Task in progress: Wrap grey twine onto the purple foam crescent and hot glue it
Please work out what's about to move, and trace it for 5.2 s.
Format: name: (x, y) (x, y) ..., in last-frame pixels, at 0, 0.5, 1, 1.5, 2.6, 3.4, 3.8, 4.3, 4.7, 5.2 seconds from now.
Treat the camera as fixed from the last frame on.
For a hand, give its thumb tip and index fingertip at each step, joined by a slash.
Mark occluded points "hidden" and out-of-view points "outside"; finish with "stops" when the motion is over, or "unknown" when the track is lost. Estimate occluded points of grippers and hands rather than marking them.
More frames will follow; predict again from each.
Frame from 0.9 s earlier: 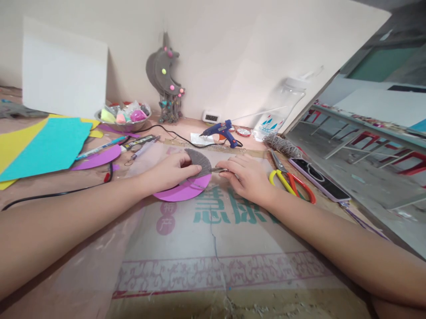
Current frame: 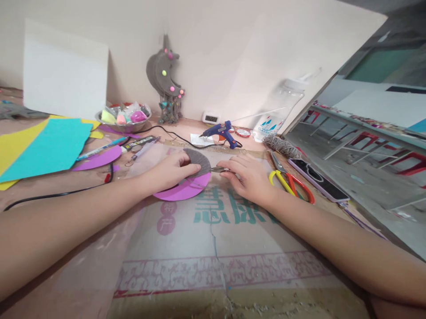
purple foam crescent partly wrapped in grey twine: (195, 181) (195, 179) (197, 177) (194, 172) (195, 177) (194, 167) (193, 169) (196, 170) stops
blue hot glue gun: (222, 131) (222, 131) (222, 131) (222, 131) hidden (248, 158) (241, 167) (234, 174) (231, 175) (228, 178)
small metal thread snips: (219, 170) (218, 170) (227, 152) (216, 163) stops
left hand: (201, 167)/(197, 175) (202, 166)/(194, 173) (202, 164)/(195, 171) (202, 154)/(191, 168) (202, 155)/(191, 169) (194, 146)/(187, 159) (193, 150)/(188, 159) stops
right hand: (223, 173)/(219, 168) (222, 173)/(217, 168) (229, 160)/(223, 149) (235, 146)/(236, 127) unknown

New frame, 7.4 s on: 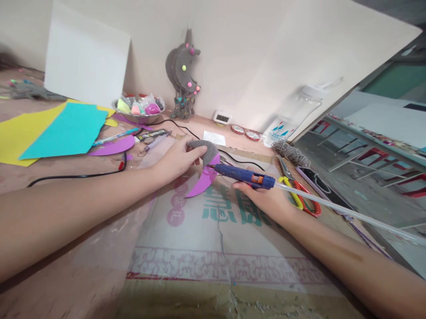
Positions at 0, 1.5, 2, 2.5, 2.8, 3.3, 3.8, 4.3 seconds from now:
blue hot glue gun: hidden (252, 167) (254, 165) (254, 165) (254, 163) (258, 124) (236, 130) (237, 131)
left hand: (209, 149)/(202, 153) (209, 148)/(203, 156) (210, 149)/(203, 158) (210, 150)/(204, 157) (209, 149)/(202, 158) (211, 151)/(204, 161) stops

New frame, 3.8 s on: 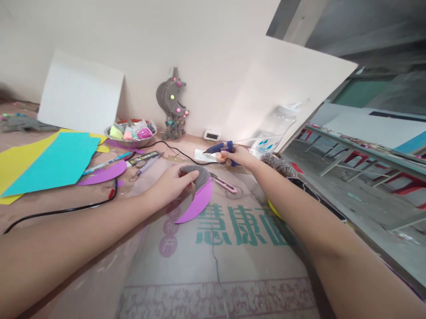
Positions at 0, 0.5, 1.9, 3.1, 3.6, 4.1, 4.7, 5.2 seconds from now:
small metal thread snips: (224, 184) (223, 185) (240, 177) stops
left hand: (201, 173)/(194, 182) (200, 173)/(193, 185) (200, 174)/(194, 183) (203, 175)/(196, 185) (203, 180)/(194, 188) (204, 182)/(196, 191) stops
right hand: (220, 154)/(224, 157) (227, 181)/(230, 180) (217, 192)/(218, 199) (215, 188)/(211, 184) (215, 186)/(214, 184) (215, 184)/(216, 182) (213, 192)/(211, 183) (213, 189)/(213, 185)

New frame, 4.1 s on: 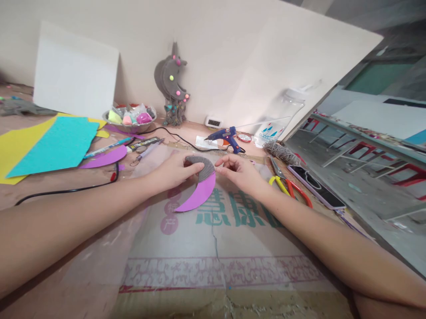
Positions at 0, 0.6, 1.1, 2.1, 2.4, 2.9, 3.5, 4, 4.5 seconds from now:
purple foam crescent partly wrapped in grey twine: (205, 182) (204, 183) (204, 183) (205, 178) (206, 174) (209, 171) (208, 175) (210, 178) (209, 174)
right hand: (216, 169)/(218, 167) (214, 176)/(212, 168) (214, 173)/(214, 170) (214, 169)/(217, 182) (211, 173)/(213, 182) (215, 166)/(219, 178) (215, 167)/(217, 176) (218, 165)/(222, 177) (224, 159)/(227, 154)

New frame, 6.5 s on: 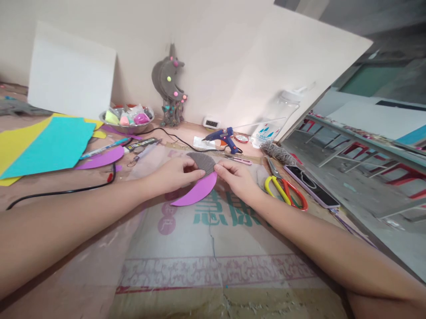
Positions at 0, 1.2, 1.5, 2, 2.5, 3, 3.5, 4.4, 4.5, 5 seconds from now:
purple foam crescent partly wrapped in grey twine: (205, 178) (204, 177) (204, 174) (203, 174) (206, 178) (210, 190) stops
small metal thread snips: (238, 159) (238, 159) (235, 156) (240, 152) (234, 161) (239, 178) (232, 184) (220, 186) stops
left hand: (205, 172)/(193, 179) (205, 169)/(193, 178) (205, 168)/(192, 177) (202, 168)/(193, 177) (205, 172)/(196, 181) (208, 186)/(197, 193) (209, 176)/(197, 191) stops
right hand: (214, 166)/(222, 179) (240, 153)/(243, 155) (242, 158)/(238, 156) (245, 156)/(238, 153) (219, 166)/(225, 176) (223, 177)/(221, 181) (218, 184)/(221, 186) (223, 190)/(223, 183) stops

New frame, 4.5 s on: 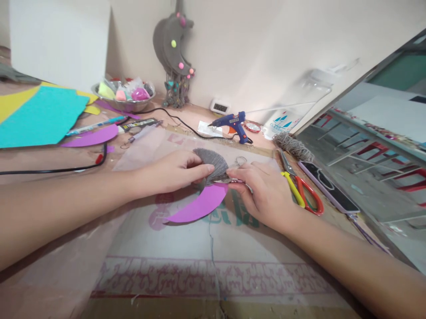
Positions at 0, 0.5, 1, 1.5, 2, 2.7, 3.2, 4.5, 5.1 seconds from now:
purple foam crescent partly wrapped in grey twine: (210, 184) (210, 184) (212, 183) (211, 184) (211, 185) (211, 185) (211, 185) (213, 181) (215, 177)
small metal thread snips: (228, 181) (224, 181) (228, 180) (225, 180) (217, 197) (227, 177) (225, 180) (239, 184) (243, 182)
left hand: (215, 169)/(198, 185) (213, 168)/(199, 184) (215, 167)/(199, 182) (215, 169)/(198, 184) (215, 167)/(198, 184) (214, 168)/(199, 184) (214, 169)/(199, 184) (213, 162)/(200, 179) (215, 177)/(202, 181)
right hand: (229, 185)/(228, 176) (229, 184)/(228, 177) (231, 184)/(229, 174) (230, 184)/(227, 174) (228, 198)/(222, 188) (232, 182)/(229, 173) (231, 183)/(228, 174) (225, 185)/(225, 188) (224, 180)/(229, 190)

